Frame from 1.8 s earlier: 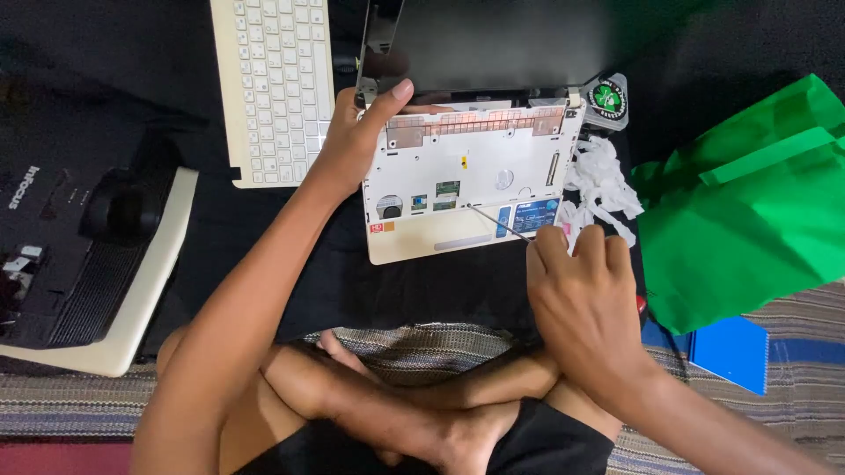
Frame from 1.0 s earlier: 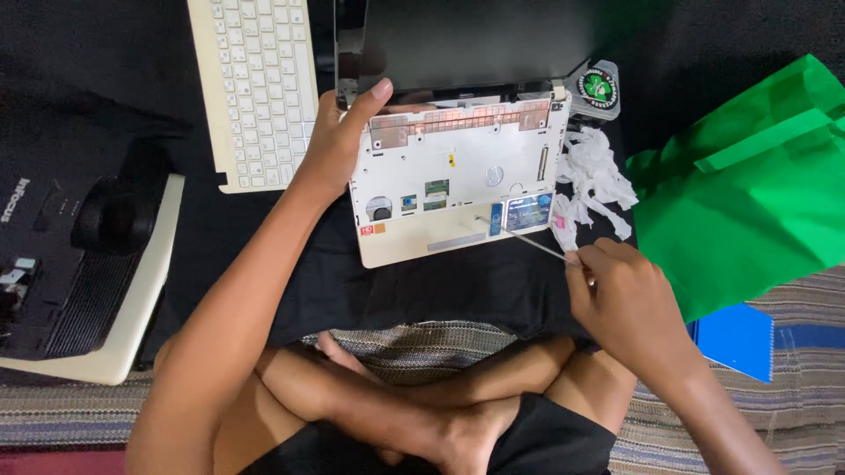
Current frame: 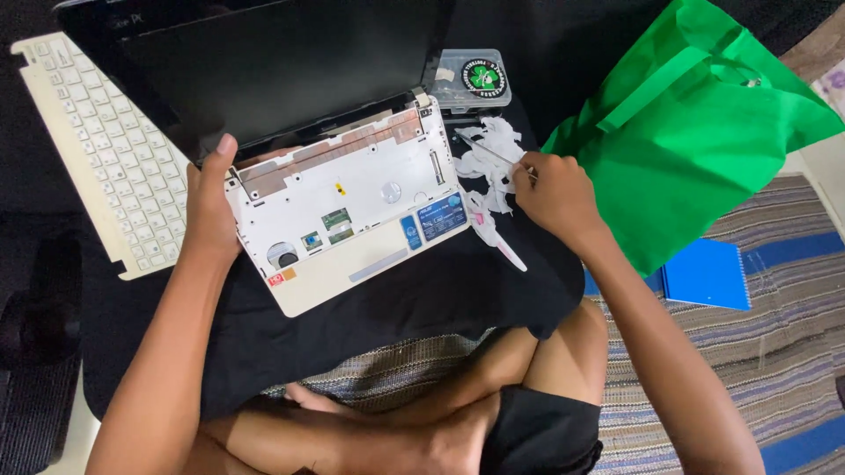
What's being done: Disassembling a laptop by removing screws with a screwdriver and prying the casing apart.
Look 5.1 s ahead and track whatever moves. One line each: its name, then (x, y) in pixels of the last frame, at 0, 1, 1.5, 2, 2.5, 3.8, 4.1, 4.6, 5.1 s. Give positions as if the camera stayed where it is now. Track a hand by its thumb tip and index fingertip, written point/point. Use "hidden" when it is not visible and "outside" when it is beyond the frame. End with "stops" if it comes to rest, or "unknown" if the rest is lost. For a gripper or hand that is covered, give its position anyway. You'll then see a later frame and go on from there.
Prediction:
red-handled screwdriver: (526, 172) (530, 167) (524, 160) (516, 165) (513, 155) (572, 111) (573, 114) (569, 133) (582, 135)
left hand: (233, 129)/(232, 134) (235, 137)/(247, 132) (232, 127)/(236, 131) (240, 120)/(244, 126) (239, 117)/(244, 127) (238, 120)/(250, 122) (240, 127)/(256, 121) (235, 126)/(253, 118) (245, 124)/(259, 121)
right hand: (522, 174)/(518, 174) (530, 169)/(524, 177) (525, 163)/(524, 172) (518, 170)/(517, 175) (515, 168)/(520, 169) (460, 129)/(510, 123) (460, 126)/(505, 122) (463, 125)/(471, 129) (477, 123)/(478, 122)

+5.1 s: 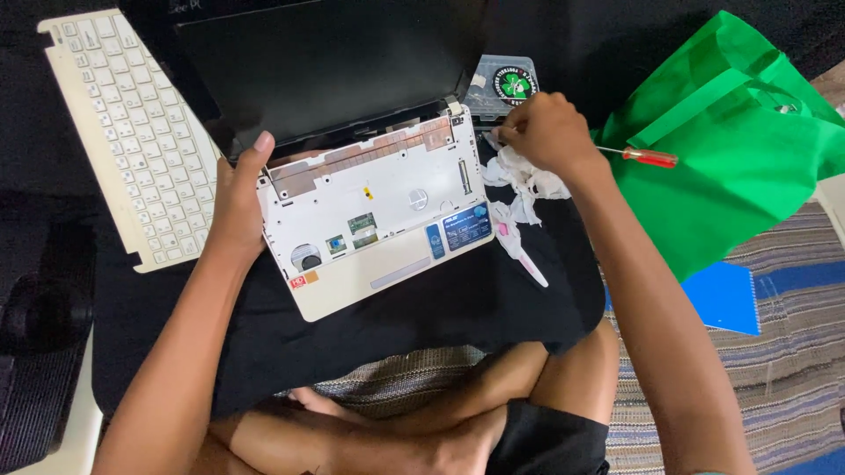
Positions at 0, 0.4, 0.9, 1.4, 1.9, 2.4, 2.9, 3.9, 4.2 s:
red-handled screwdriver: (614, 152) (649, 205) hidden hidden hidden (709, 271) hidden hidden (452, 199)
crumpled white tissue: (520, 179) (523, 164) (626, 190) (594, 244) (595, 252) (597, 266) stops
left hand: (281, 124)/(291, 121) (278, 113)/(275, 116) (273, 128)/(276, 123) (283, 128)/(275, 131) (289, 118)/(269, 134) (267, 132)/(279, 117) (293, 93)/(259, 131) (260, 127)/(299, 152) (242, 118)/(287, 136)
right hand: (506, 133)/(507, 132) (507, 171)/(538, 149) (633, 203)/(650, 213) (588, 262)/(600, 261) (529, 243)/(528, 235) (706, 160)/(705, 155) (568, 193)/(562, 188) (587, 232)/(620, 209) (323, 214)/(325, 176)

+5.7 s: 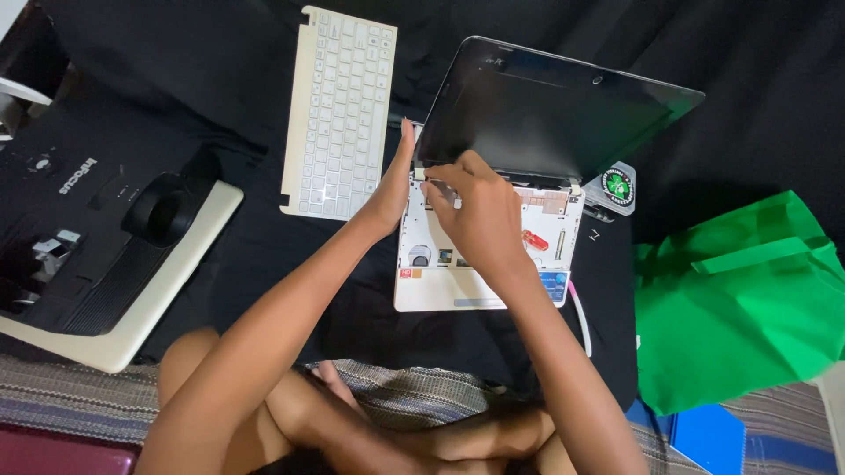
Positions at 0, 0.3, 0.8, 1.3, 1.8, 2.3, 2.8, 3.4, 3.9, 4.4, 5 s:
white netbook laptop: (502, 185) (499, 184) (500, 186) (498, 187) (497, 192) (537, 218) (623, 253) (549, 289) (588, 314) (519, 284) (528, 258)
red-handled screwdriver: (523, 234) (553, 263) (589, 299) (578, 304) stops
left hand: (412, 136)/(415, 116) (423, 136)/(419, 191) (426, 129)/(425, 178) (421, 127)/(429, 179) (426, 133)/(447, 172) (491, 201)/(511, 190) (618, 331)/(624, 145) (529, 317)/(478, 209) (565, 373)/(531, 300) (494, 319)/(472, 297) (497, 334)/(531, 237)
right hand: (429, 187)/(427, 175) (527, 212)/(546, 186) (593, 210)/(590, 197) (428, 304)/(435, 260) (429, 322)/(443, 268) (526, 365)/(522, 287) (607, 325)/(657, 289) (642, 324)/(606, 279) (693, 329)/(638, 314) (618, 286)/(581, 255) (632, 294)/(573, 249)

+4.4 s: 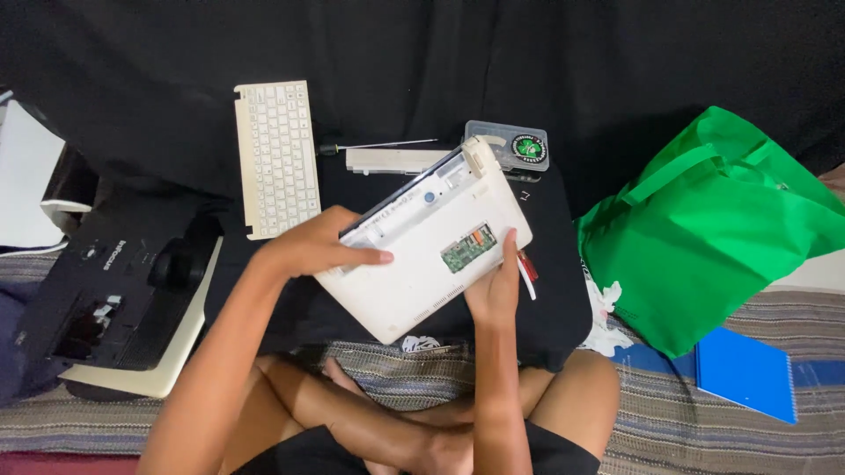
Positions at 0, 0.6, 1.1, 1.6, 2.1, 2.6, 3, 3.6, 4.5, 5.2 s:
white netbook laptop: (425, 240) (437, 220) (430, 226) (422, 231) (447, 214) (425, 189) (418, 189) (431, 192) (408, 203) (414, 210)
left hand: (390, 264)/(383, 256) (430, 288)/(420, 200) (449, 231)/(416, 216) (421, 209)/(391, 216) (397, 166)/(406, 196) (450, 275)/(436, 187) (432, 285)/(427, 192) (427, 289)/(440, 214) (405, 172)/(421, 105) (407, 177)/(442, 114)
right hand: (515, 224)/(491, 209) (528, 226)/(489, 207) (540, 254)/(495, 217) (522, 255)/(509, 254) (473, 232)/(472, 201) (442, 202)/(441, 174) (423, 250)/(436, 171) (443, 251)/(452, 174) (402, 275)/(422, 192) (401, 284)/(410, 221)

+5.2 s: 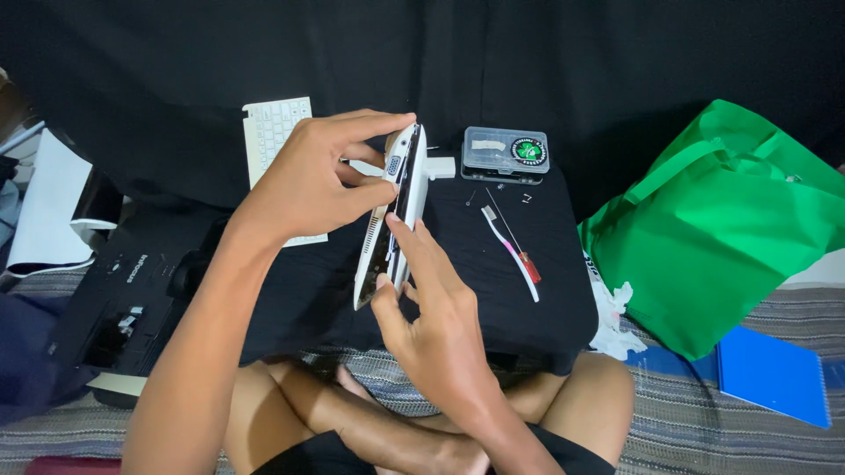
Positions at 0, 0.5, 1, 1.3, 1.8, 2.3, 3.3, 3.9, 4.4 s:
white netbook laptop: (393, 214) (386, 216) (392, 236) (397, 235) (408, 235) (415, 251) (399, 200) (397, 190) (386, 186)
left hand: (386, 182)/(417, 120) (381, 187)/(411, 125) (408, 165)/(420, 153) (409, 164)/(418, 153) (421, 189)/(459, 176) (456, 182)/(489, 170) (387, 299)/(399, 201) (378, 250)/(369, 229) (342, 236)/(343, 196)
right hand: (383, 285)/(388, 224) (379, 287)/(385, 223) (374, 305)/(382, 249) (392, 310)/(398, 252) (400, 300)/(411, 257) (420, 247)/(484, 168) (398, 195)/(414, 150) (390, 196)/(410, 132) (412, 194)/(392, 162)

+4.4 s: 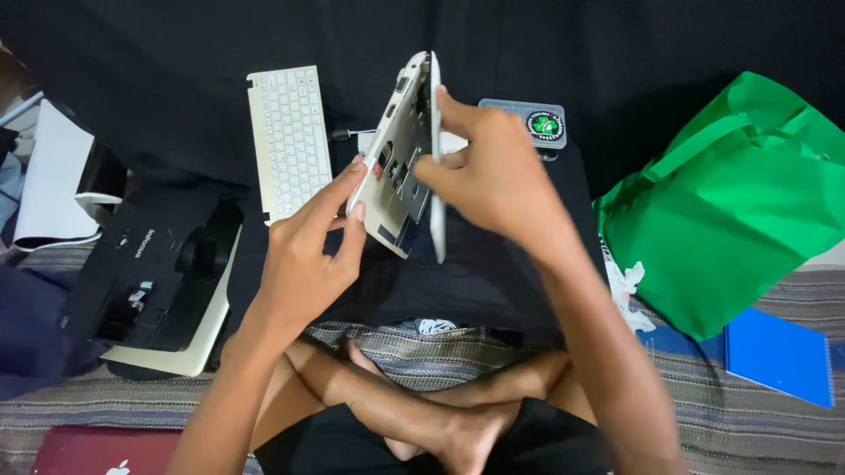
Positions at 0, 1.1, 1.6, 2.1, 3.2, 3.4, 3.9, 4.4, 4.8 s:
white netbook laptop: (407, 158) (414, 235) (411, 233) (416, 217) (415, 226) (418, 224) (414, 225) (411, 225) (413, 218)
left hand: (361, 210)/(363, 167) (312, 297)/(317, 280) (442, 343)/(442, 293) (436, 312)/(453, 290) (395, 306)/(408, 293) (395, 294)/(412, 278) (388, 296)/(406, 279) (367, 305)/(395, 273) (366, 299)/(385, 260)
right hand: (434, 167)/(413, 133) (349, 139)/(361, 112) (359, 159)/(356, 108) (491, 320)/(474, 322) (472, 325)/(469, 283) (473, 324)/(470, 281) (471, 327)/(470, 283) (476, 328)/(471, 283) (475, 303)/(460, 302)

